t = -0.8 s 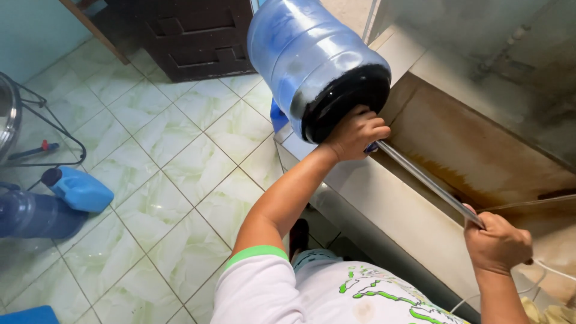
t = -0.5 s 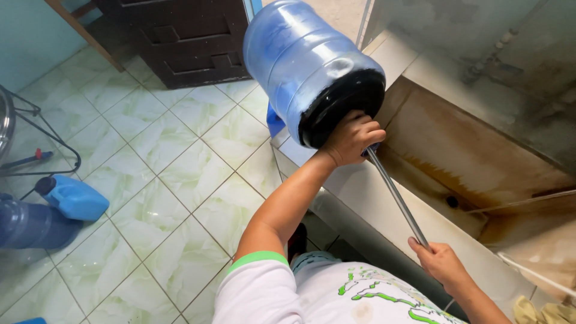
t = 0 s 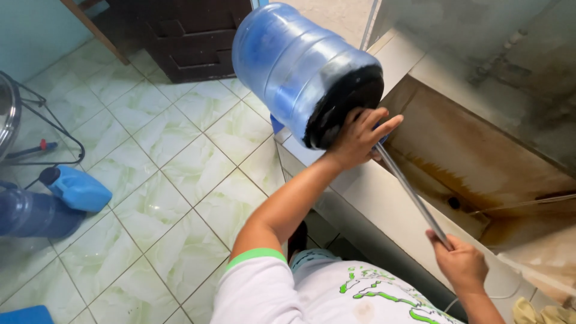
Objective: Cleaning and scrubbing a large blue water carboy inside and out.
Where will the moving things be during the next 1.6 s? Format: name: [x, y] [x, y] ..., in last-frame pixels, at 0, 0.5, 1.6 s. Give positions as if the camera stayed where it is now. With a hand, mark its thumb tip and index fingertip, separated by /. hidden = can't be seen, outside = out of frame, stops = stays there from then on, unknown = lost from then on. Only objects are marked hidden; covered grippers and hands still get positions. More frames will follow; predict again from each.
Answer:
long metal-handled scrub brush: [411, 193] [431, 183] [429, 185]
left hand: [382, 146]/[393, 126] [373, 144]/[382, 140] [375, 149]/[383, 144]
right hand: [425, 234]/[437, 255] [473, 213]/[484, 235] [467, 215]/[480, 241]

